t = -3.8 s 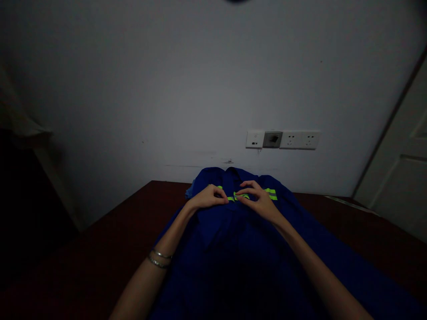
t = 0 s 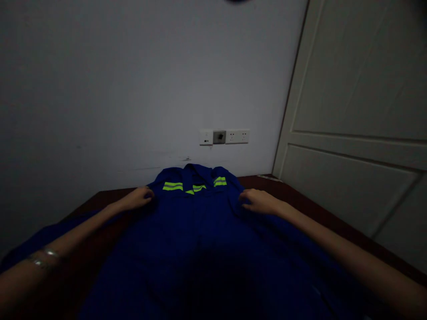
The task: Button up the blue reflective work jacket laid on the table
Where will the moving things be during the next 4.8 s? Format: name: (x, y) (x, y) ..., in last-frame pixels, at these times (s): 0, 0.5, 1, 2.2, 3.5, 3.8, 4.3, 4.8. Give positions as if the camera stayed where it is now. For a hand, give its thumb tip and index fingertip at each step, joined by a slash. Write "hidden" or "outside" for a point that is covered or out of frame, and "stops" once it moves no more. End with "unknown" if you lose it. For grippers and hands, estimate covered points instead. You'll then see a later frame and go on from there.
blue reflective work jacket: (198, 235) (202, 232) (202, 231) (203, 231) (203, 224) (203, 223) (206, 218) (203, 217)
left hand: (151, 199)/(153, 199) (190, 210)/(192, 212) (193, 213)/(195, 216) (230, 212)/(238, 208) (217, 183)/(217, 185) (215, 184)/(218, 187) (227, 177)/(227, 181) (219, 180)/(219, 182)
right hand: (245, 206)/(240, 202) (304, 240)/(295, 230) (303, 235)/(290, 223) (235, 169)/(232, 156) (231, 176)/(225, 166) (231, 179)/(229, 180) (231, 174)/(227, 167) (226, 183)/(225, 181)

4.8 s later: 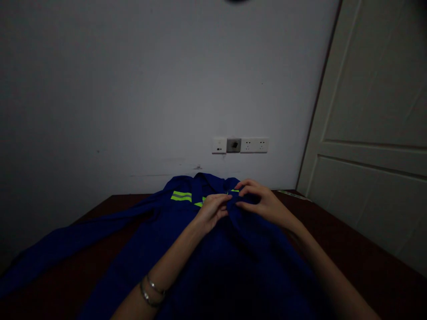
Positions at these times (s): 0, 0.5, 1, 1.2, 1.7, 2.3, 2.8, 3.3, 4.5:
left hand: (233, 198)/(232, 200) (219, 189)/(219, 192) (218, 192)/(217, 193) (219, 194)/(219, 192) (219, 193)/(218, 191) (220, 192)/(219, 190) (223, 194)/(223, 191) (221, 195)/(222, 188) (221, 194)/(221, 185)
right hand: (241, 204)/(240, 201) (249, 198)/(239, 191) (243, 197)/(243, 192) (239, 199)/(237, 199) (239, 207)/(232, 200) (234, 199)/(229, 197) (234, 201)/(230, 200) stops

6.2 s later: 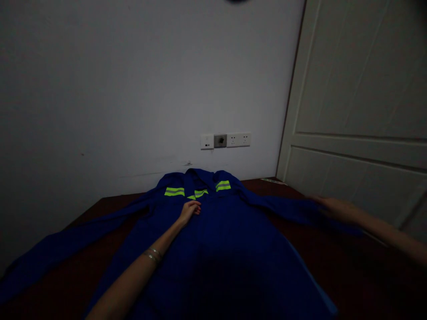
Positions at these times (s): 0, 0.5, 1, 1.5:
blue reflective work jacket: (204, 239) (203, 247) (202, 249) (202, 254)
left hand: (198, 208)/(201, 206) (140, 242)/(138, 243) outside outside
right hand: (316, 211)/(304, 204) (311, 273)/(299, 259) unknown

